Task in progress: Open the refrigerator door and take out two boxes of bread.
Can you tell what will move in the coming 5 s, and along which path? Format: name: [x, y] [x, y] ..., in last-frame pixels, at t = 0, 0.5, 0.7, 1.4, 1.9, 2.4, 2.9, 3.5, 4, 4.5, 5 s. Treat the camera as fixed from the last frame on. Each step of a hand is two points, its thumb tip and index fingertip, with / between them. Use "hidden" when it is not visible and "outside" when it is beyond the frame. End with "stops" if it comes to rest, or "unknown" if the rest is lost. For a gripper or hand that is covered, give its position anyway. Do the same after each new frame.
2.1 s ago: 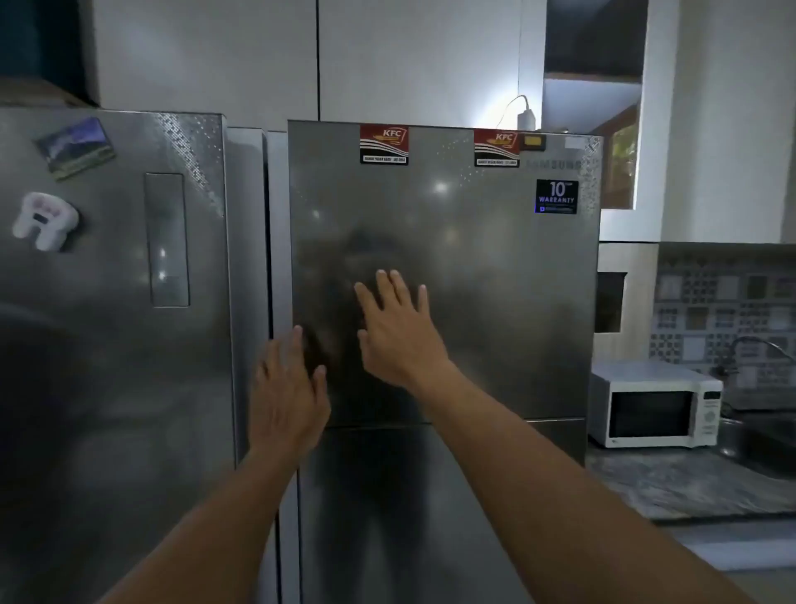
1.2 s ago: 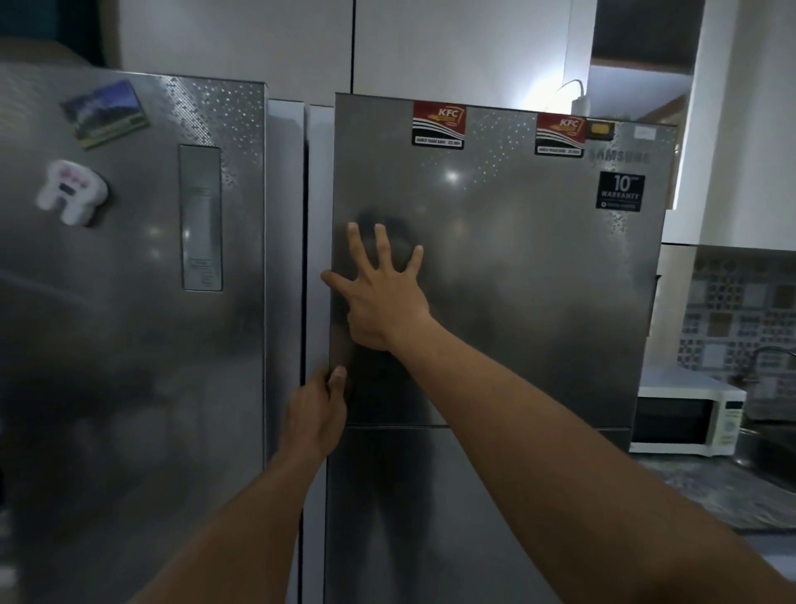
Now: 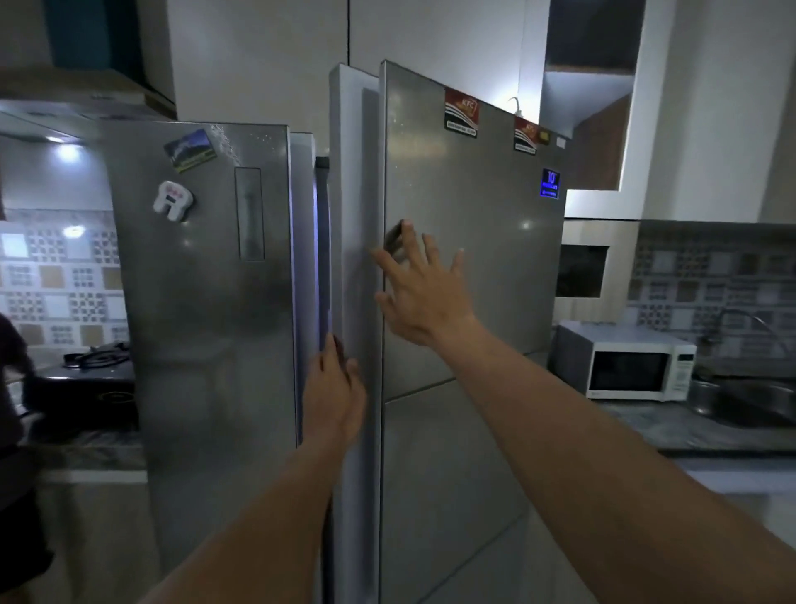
steel refrigerator door with KFC stickers: [460, 336] [475, 410] [506, 414] [618, 425] [653, 416] [667, 406] [661, 401] [670, 385] [671, 382] [682, 384] [682, 384]
left hand: [349, 359]/[330, 335] [417, 416]/[424, 401] [417, 403]/[418, 384] [589, 422]/[587, 401] [617, 403]/[599, 355] [659, 389]/[631, 336] [688, 394]/[660, 338] [705, 391]/[679, 338] [722, 389]/[694, 336] [723, 375]/[696, 328] [540, 352]/[523, 315]
right hand: [377, 287]/[375, 243] [446, 311]/[479, 232] [515, 327]/[584, 236] [691, 402]/[729, 332] [736, 432]/outside [787, 409]/outside outside outside outside outside [580, 352]/[589, 309]

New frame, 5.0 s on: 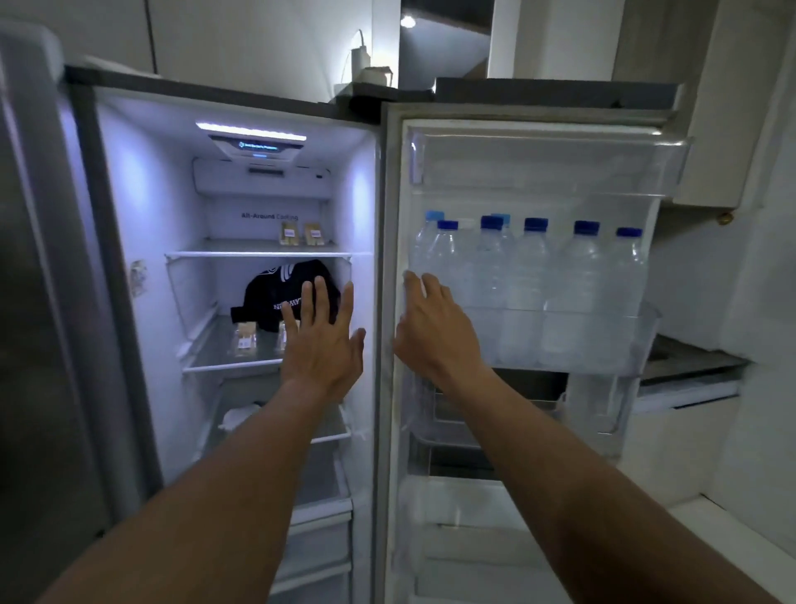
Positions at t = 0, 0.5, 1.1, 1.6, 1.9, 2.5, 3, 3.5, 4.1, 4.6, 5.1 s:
clear plastic box of bread: [245, 338] [245, 338] [245, 338] [242, 335] [243, 336] [242, 325] [244, 316] [248, 321] [299, 338] [446, 385] [726, 409]
clear plastic box of bread: [285, 335] [285, 335] [285, 335] [286, 328] [287, 329] [286, 321] [290, 315] [302, 324] [358, 355] [560, 432] outside
left hand: [361, 323]/[344, 281] [244, 324]/[233, 290] [253, 328]/[236, 304] [261, 338]/[241, 311] [259, 344]/[243, 317] [251, 336]/[240, 306] [247, 331]/[236, 298] [245, 347]/[238, 299] [282, 379]/[289, 311] [440, 447]/[453, 347] [741, 476]/[737, 374]
right hand: [399, 320]/[409, 271] [298, 328]/[308, 295] [280, 326]/[296, 307] [269, 340]/[289, 314] [270, 347]/[290, 316] [272, 338]/[290, 307] [276, 336]/[297, 305] [276, 351]/[308, 307] [310, 388]/[369, 327] [491, 472]/[595, 403] outside

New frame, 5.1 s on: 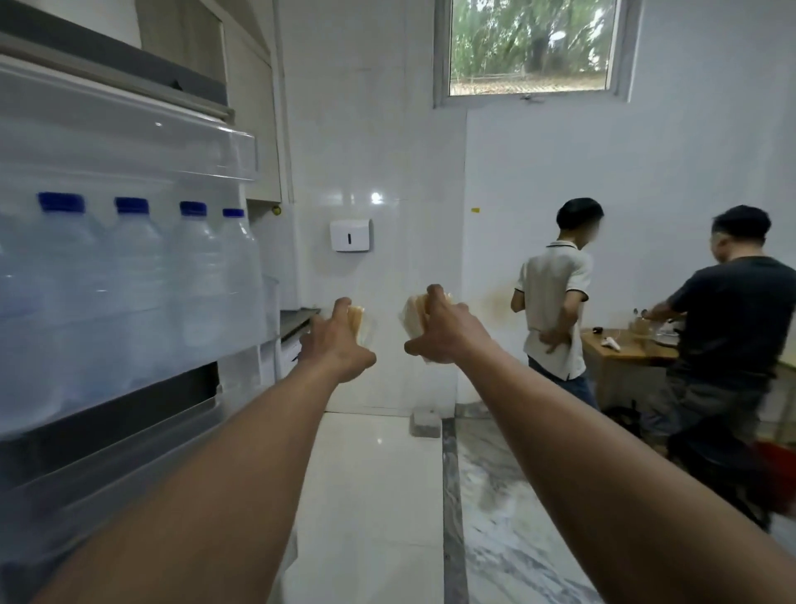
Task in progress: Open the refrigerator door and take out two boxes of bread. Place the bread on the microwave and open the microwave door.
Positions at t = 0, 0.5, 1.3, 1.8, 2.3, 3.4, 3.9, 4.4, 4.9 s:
clear plastic box of bread: [351, 326] [376, 293] [360, 277] [310, 276] [240, 275] [106, 287] [66, 308] [57, 311] [64, 307]
clear plastic box of bread: [420, 318] [431, 291] [395, 276] [340, 271] [268, 271] [137, 280] [98, 302] [84, 307] [91, 305]
left hand: [371, 361]/[349, 302] [390, 314]/[376, 278] [371, 289]/[358, 267] [324, 287]/[304, 268] [251, 288]/[225, 267] [117, 298]/[85, 281] [84, 317]/[51, 302] [67, 317]/[39, 305] [61, 307]/[31, 299]
right hand: [410, 347]/[431, 298] [426, 306]/[438, 277] [396, 285]/[402, 265] [344, 279]/[345, 260] [272, 280]/[269, 261] [135, 291]/[132, 274] [98, 313]/[96, 296] [87, 313]/[82, 296] [87, 300]/[86, 287]

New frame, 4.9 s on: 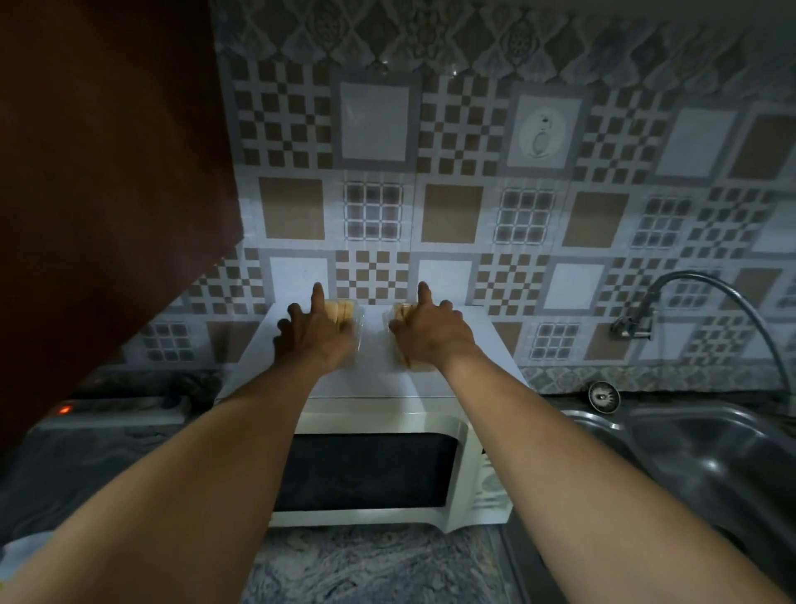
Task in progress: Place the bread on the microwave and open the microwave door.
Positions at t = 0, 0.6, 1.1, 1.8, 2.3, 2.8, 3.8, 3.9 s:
left hand: [347, 318]/[315, 281] [215, 313]/[196, 265] unknown
right hand: [394, 319]/[425, 282] [313, 282]/[333, 220] outside unknown

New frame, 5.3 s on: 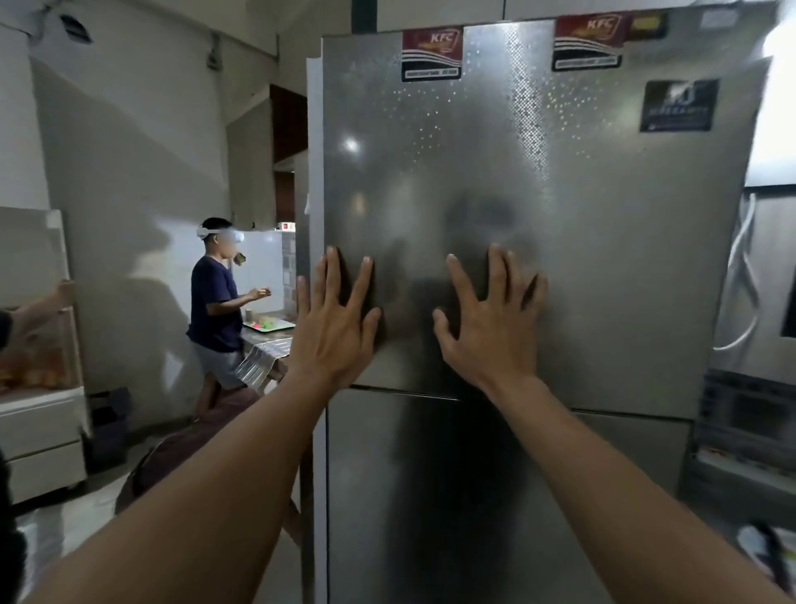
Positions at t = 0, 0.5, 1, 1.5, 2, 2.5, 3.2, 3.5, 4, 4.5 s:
steel refrigerator door with KFC stickers: [516, 349] [549, 343] [590, 351] [573, 334] [573, 334] hidden hidden hidden hidden hidden
left hand: [375, 309]/[362, 257] [409, 298]/[401, 259] [440, 306]/[431, 269] [535, 326]/[542, 280] outside outside outside outside outside outside
right hand: [440, 311]/[458, 258] [459, 302]/[478, 251] [482, 308]/[500, 259] [576, 343]/[614, 295] outside unknown

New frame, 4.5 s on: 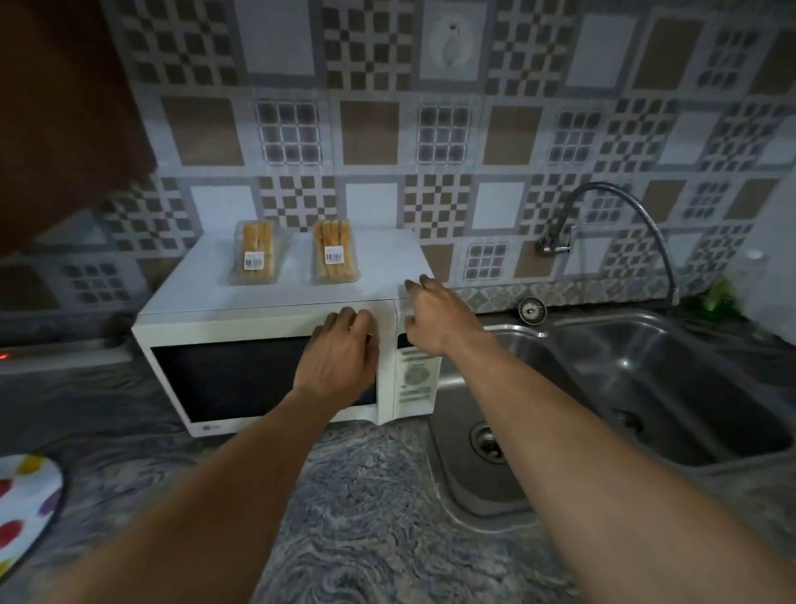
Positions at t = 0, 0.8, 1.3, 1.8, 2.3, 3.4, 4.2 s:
white microwave door with dark window: [267, 376] [267, 376] [267, 376] [267, 376] [271, 375] [282, 387] [289, 422]
left hand: [372, 338]/[368, 332] [385, 352]/[378, 373] [384, 355]/[377, 380] [383, 353]/[378, 378] [383, 352]/[379, 376] [367, 355]/[360, 364] [335, 335]/[320, 362]
right hand: [414, 316]/[412, 285] [414, 316]/[405, 295] [415, 315]/[403, 292] [414, 312]/[406, 297] [415, 310]/[407, 295] [432, 316]/[407, 297] [399, 326]/[393, 322]

